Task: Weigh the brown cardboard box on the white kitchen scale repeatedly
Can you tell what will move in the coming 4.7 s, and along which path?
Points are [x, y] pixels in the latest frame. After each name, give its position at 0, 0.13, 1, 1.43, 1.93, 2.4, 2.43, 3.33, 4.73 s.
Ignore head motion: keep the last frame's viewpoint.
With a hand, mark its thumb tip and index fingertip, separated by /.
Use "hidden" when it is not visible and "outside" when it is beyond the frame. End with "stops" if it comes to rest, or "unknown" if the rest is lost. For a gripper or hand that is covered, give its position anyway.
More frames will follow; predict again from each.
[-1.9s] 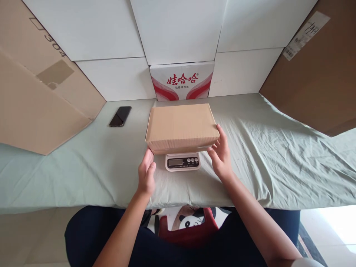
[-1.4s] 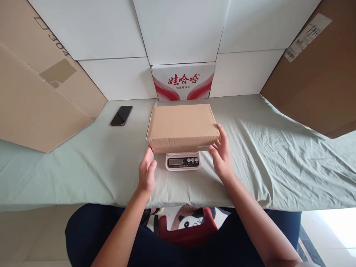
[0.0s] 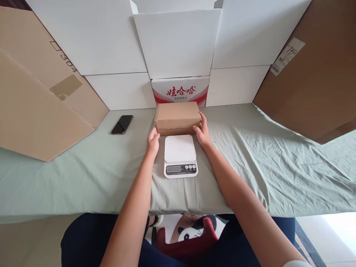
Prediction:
small brown cardboard box: [177, 119] [178, 119] [178, 118] [176, 116] [177, 130] [178, 132] stops
left hand: [161, 132]/[161, 124] [159, 132]/[158, 125] [162, 132]/[160, 122] [156, 140]/[151, 128] [153, 158]/[148, 146] stops
right hand: [193, 126]/[199, 112] [194, 126]/[200, 112] [193, 128]/[195, 113] [196, 131]/[201, 113] [199, 153]/[208, 130] stops

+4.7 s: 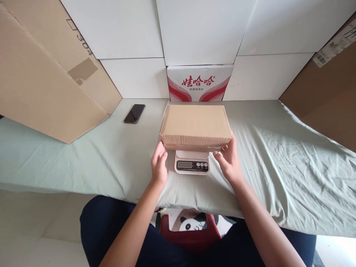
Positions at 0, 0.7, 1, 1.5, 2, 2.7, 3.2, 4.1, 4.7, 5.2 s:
right hand: [213, 150]/[226, 127] [213, 151]/[226, 127] [213, 151]/[226, 127] [213, 150]/[226, 127] [216, 150]/[225, 130] [215, 151]/[225, 131] [215, 151]/[225, 131] [215, 150]/[225, 131] [230, 147]/[243, 130] [230, 145]/[234, 131]

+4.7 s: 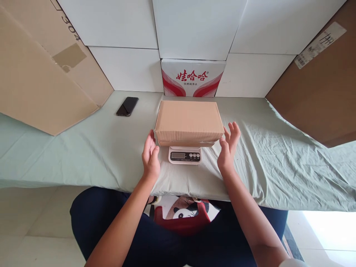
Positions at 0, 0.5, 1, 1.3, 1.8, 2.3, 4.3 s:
small brown cardboard box: [189, 124] [189, 124] [189, 124] [189, 124] [187, 92] [188, 106] [190, 122]
left hand: [158, 145]/[153, 132] [155, 144]/[152, 132] [158, 145]/[153, 132] [161, 148]/[156, 133] [168, 118]/[161, 100] [169, 122]/[166, 106] [163, 151]/[158, 134]
right hand: [220, 138]/[232, 122] [220, 136]/[224, 123] [219, 135]/[220, 123] [217, 136]/[216, 125] [204, 110]/[209, 94] [204, 111]/[206, 104] [212, 142]/[222, 122]

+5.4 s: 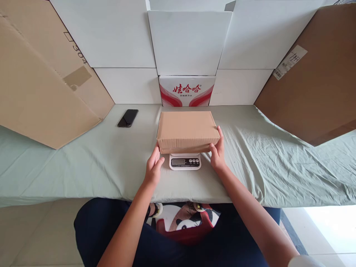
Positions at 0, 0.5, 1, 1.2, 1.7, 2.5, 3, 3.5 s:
small brown cardboard box: [187, 132] [188, 132] [188, 132] [189, 121] [185, 114] [184, 115] [186, 120] [187, 131]
left hand: [163, 156]/[159, 142] [150, 157]/[142, 142] [163, 158]/[158, 143] [164, 146]/[159, 131] [169, 127]/[165, 117] [169, 127]/[166, 116] [163, 145]/[155, 129] [161, 155]/[155, 142]
right hand: [210, 143]/[218, 127] [221, 143]/[231, 126] [208, 147]/[218, 128] [210, 138]/[221, 118] [201, 120]/[206, 109] [198, 122]/[205, 109] [202, 137]/[214, 118] [207, 146]/[216, 129]

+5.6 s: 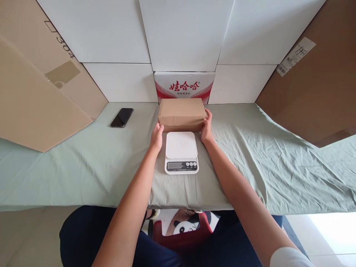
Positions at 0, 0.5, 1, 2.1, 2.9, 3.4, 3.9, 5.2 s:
small brown cardboard box: [182, 114] [182, 114] [181, 109] [185, 132] [185, 132] [185, 132] [185, 133] [181, 114]

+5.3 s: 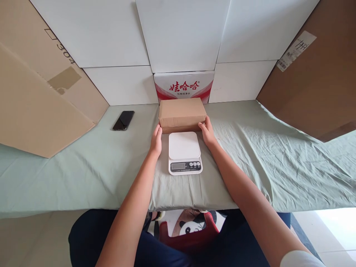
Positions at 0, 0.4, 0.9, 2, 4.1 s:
small brown cardboard box: [182, 115] [180, 109] [187, 127] [186, 134] [183, 115]
right hand: [198, 123]/[199, 114] [200, 126]/[203, 110] [210, 149]/[218, 127] [209, 150]/[215, 129] [199, 124]/[205, 110]

